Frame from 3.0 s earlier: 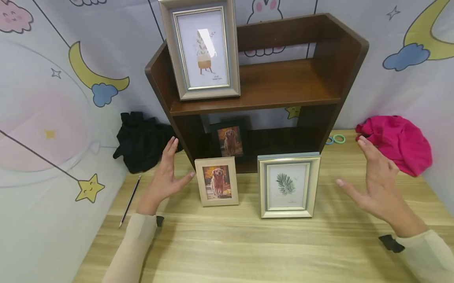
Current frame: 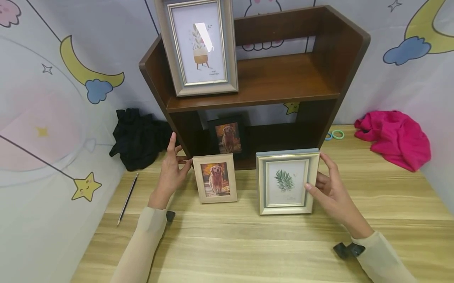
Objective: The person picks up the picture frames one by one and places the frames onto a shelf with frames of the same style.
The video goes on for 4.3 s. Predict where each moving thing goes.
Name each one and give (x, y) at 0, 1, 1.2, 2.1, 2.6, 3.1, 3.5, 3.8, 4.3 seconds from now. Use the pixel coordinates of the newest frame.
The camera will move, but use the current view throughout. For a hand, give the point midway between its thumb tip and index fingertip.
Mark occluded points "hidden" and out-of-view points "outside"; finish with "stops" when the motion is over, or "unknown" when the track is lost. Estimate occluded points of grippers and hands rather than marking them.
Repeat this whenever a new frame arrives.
cream picture frame with green leaf print: (287, 182) (291, 176) (291, 175) (294, 166) (295, 158) (298, 145) (299, 137) (302, 126) (306, 112)
right hand: (312, 168) (317, 160) (316, 158) (320, 147) (323, 139) (329, 126) (332, 117) (338, 106) (345, 89)

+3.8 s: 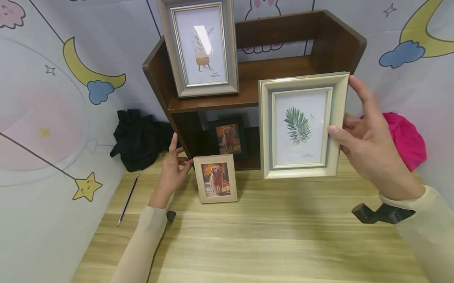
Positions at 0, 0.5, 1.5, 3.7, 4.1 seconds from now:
cream picture frame with green leaf print: (302, 127) (305, 112) (313, 83) (292, 32) hidden
right hand: (336, 107) (343, 90) (357, 57) outside unknown

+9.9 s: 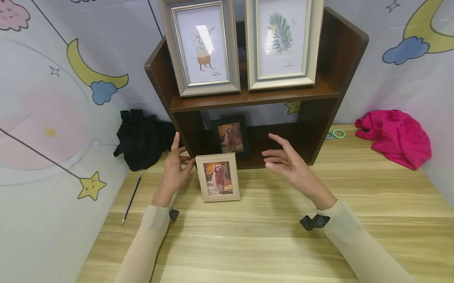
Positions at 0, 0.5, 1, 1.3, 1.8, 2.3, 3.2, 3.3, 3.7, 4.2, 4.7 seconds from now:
small beige frame with dog photo: (218, 178) (218, 178) (218, 178) (218, 178) (218, 178) (218, 178) (218, 177) (218, 177) (218, 177) (221, 175) (230, 173)
right hand: (267, 149) (256, 151) (246, 154) (243, 155) (238, 156) (231, 158) (230, 160) (230, 160) (230, 161) (234, 161) (244, 159)

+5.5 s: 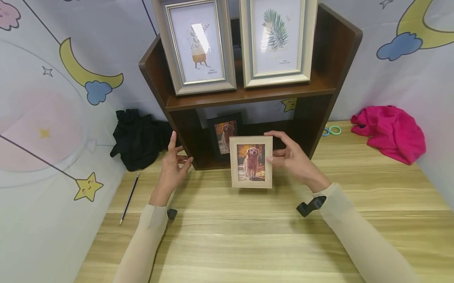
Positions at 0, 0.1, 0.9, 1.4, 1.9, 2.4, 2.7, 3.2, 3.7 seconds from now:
small beige frame with dog photo: (251, 162) (254, 159) (267, 144) (269, 136) (269, 132) (270, 130) (269, 131) (269, 132) hidden
right hand: (265, 146) (268, 143) (280, 127) (284, 120) (284, 116) stops

